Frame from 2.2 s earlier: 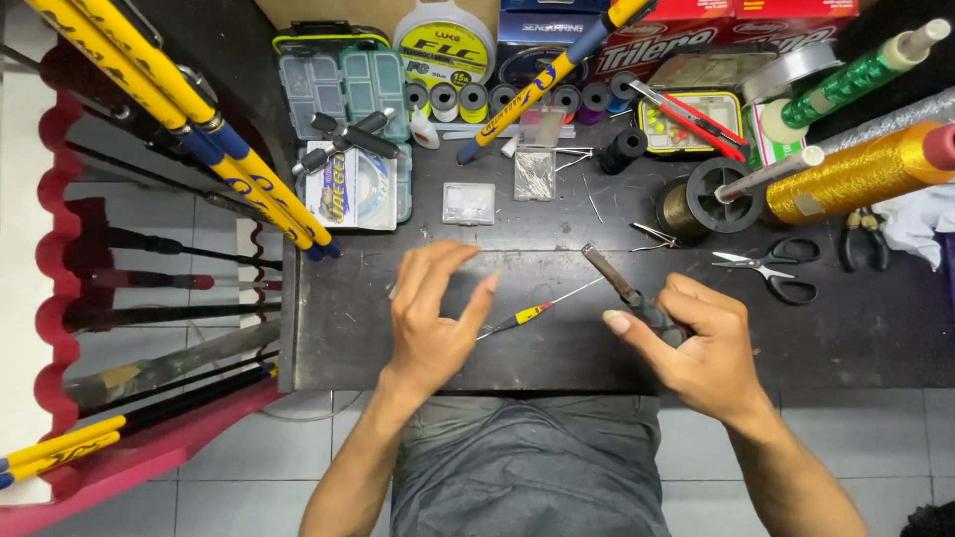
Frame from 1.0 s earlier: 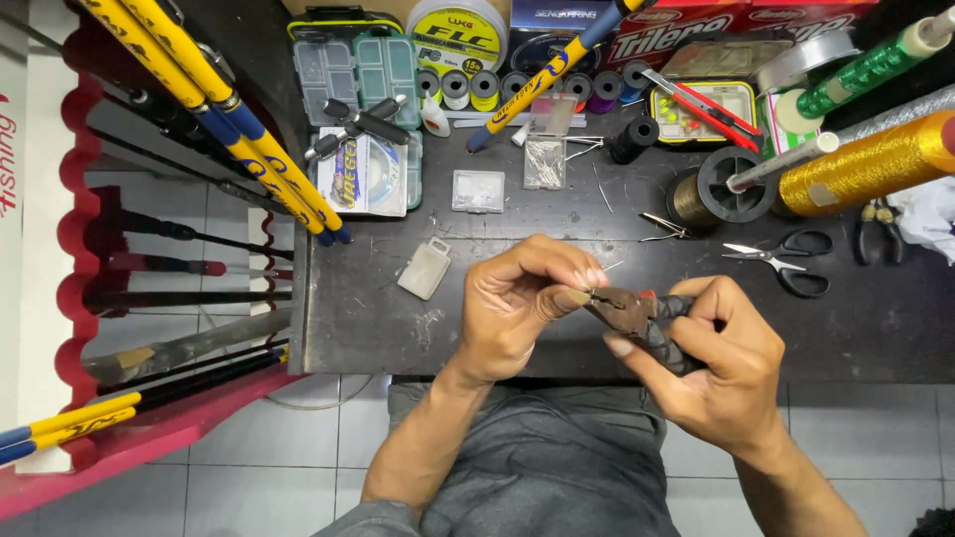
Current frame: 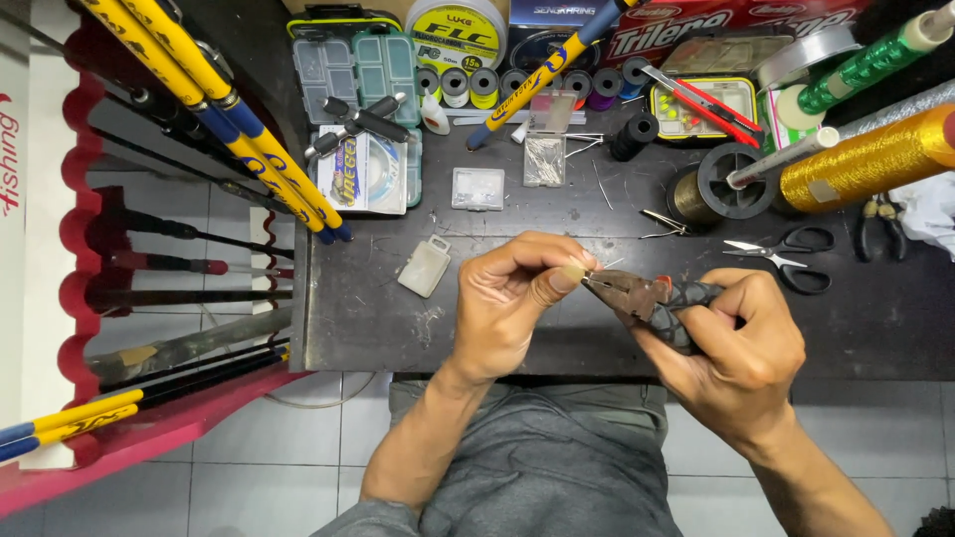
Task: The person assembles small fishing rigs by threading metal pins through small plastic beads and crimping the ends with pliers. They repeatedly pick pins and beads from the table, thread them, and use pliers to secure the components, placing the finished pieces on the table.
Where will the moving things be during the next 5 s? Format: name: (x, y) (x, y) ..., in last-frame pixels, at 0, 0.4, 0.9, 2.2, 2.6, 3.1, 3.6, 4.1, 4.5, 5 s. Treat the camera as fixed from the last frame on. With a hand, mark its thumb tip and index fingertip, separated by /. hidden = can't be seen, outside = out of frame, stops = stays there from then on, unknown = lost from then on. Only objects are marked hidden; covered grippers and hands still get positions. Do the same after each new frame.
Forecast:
rusty pliers with black grips: (660, 306) (668, 303) (676, 303) (667, 280) (660, 251) stops
yellow fishing float with thin stem: (535, 298) (535, 298) (535, 298) (527, 260) (480, 196) (493, 169) (493, 172) (492, 177) (487, 176) (505, 172)
thin metal pin: hidden hidden hidden hidden hidden hidden hidden (555, 145) (551, 137) (569, 127)
left hand: (573, 275)/(575, 269) (563, 243)/(565, 239) (502, 213)/(513, 215) (538, 252)/(562, 226) (499, 153)/(507, 138) (509, 108)/(513, 95) (508, 126)/(514, 113) (510, 129)/(514, 119) (517, 132)/(521, 113) (543, 148)/(552, 125)
right hand: (636, 304)/(707, 354) (641, 312)/(678, 323) (644, 313)/(692, 338) (660, 299)/(681, 285) (609, 233)/(614, 227) (536, 167)/(548, 160) (551, 156)/(550, 157) (558, 144)/(555, 142) (566, 144)/(564, 127) (584, 121)/(585, 117)

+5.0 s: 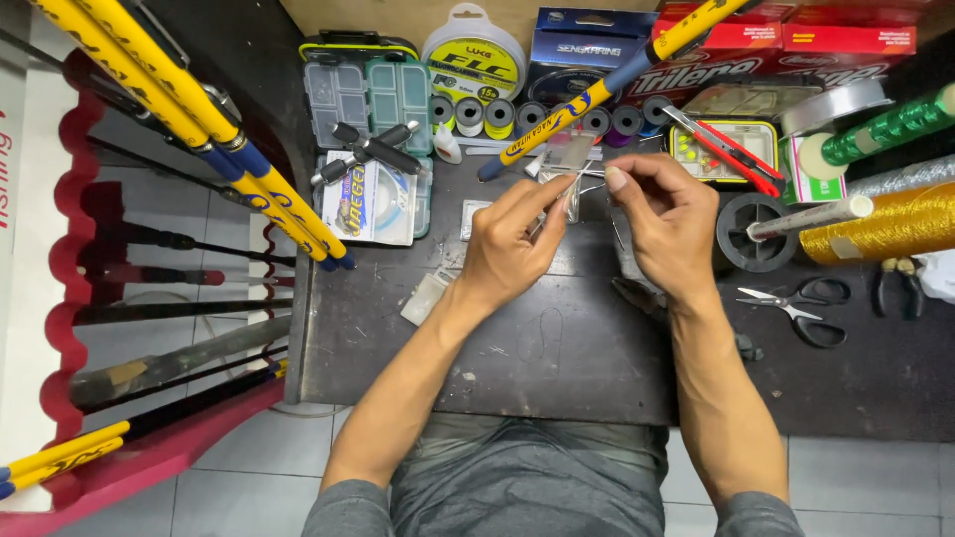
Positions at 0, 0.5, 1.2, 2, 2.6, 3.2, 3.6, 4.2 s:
yellow fishing float with thin stem: (530, 231) hidden hidden (514, 293) hidden hidden hidden hidden
thin metal pin: (592, 173) (588, 184) (594, 184) (600, 189) hidden hidden hidden (594, 194)
left hand: (565, 196)/(577, 176) (575, 205)/(589, 190) (568, 206)/(592, 186) (556, 200)/(570, 176) (572, 215)/(596, 197) (560, 209)/(587, 190) (561, 209)/(585, 193) (568, 214)/(588, 197)
right hand: (608, 168)/(609, 164) (598, 187)/(604, 169) (599, 190)/(605, 184) (615, 197)/(612, 192) (594, 202)/(587, 180) (594, 197)/(584, 187) (590, 194)/(584, 191) (601, 191)/(588, 203)

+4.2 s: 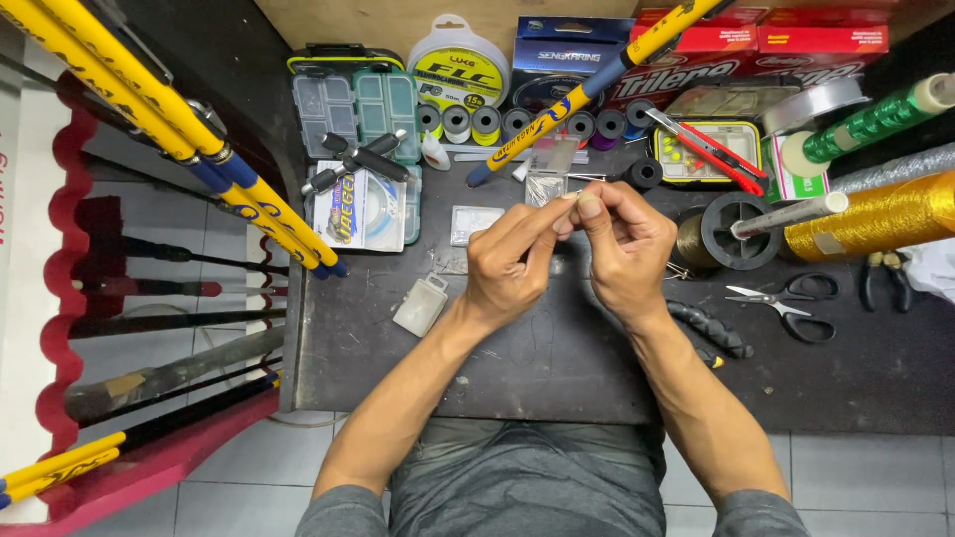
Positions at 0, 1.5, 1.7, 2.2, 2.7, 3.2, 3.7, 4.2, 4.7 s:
rusty pliers with black grips: (673, 316) (673, 316) (673, 316) (673, 316) (670, 327) (709, 351) (844, 514) (812, 491) (817, 456)
thin metal pin: (576, 195) hidden hidden hidden hidden hidden (615, 379) (615, 372) (633, 364)
left hand: (552, 216)/(570, 198) (547, 216)/(550, 188) (547, 250)/(551, 225) (528, 313)/(527, 290) (521, 331)/(523, 306) (562, 342)/(569, 320) (587, 387)/(592, 375) (585, 381)/(599, 376) (604, 368)/(625, 372)
right hand: (583, 192)/(572, 205) outside outside outside (644, 346)/(674, 302) (677, 347)/(689, 320) (700, 438)/(786, 442) (689, 432)/(769, 438) (787, 392)/(837, 446)

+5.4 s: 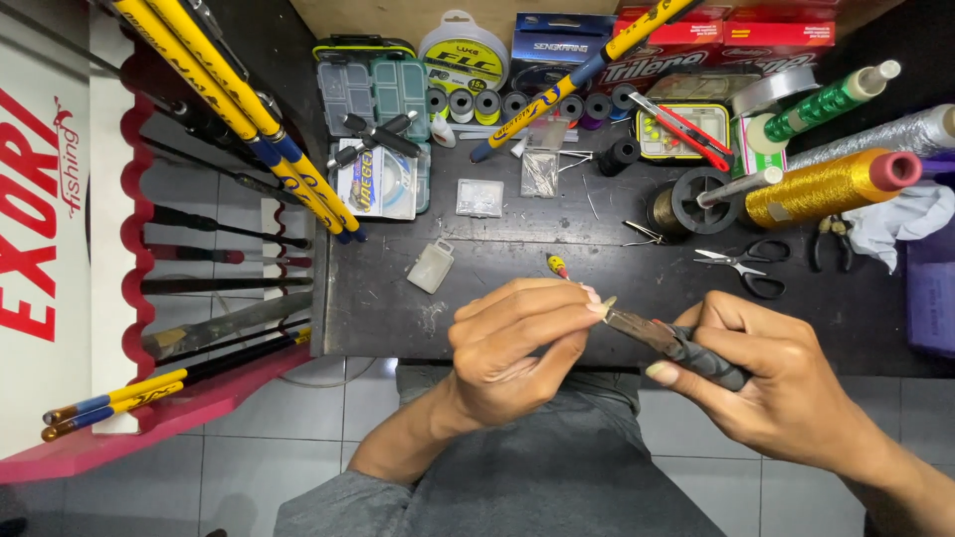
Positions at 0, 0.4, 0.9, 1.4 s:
right hand: (655, 369)/(691, 372) (652, 344)/(714, 354) (653, 357)/(700, 369) (653, 359)/(697, 371)

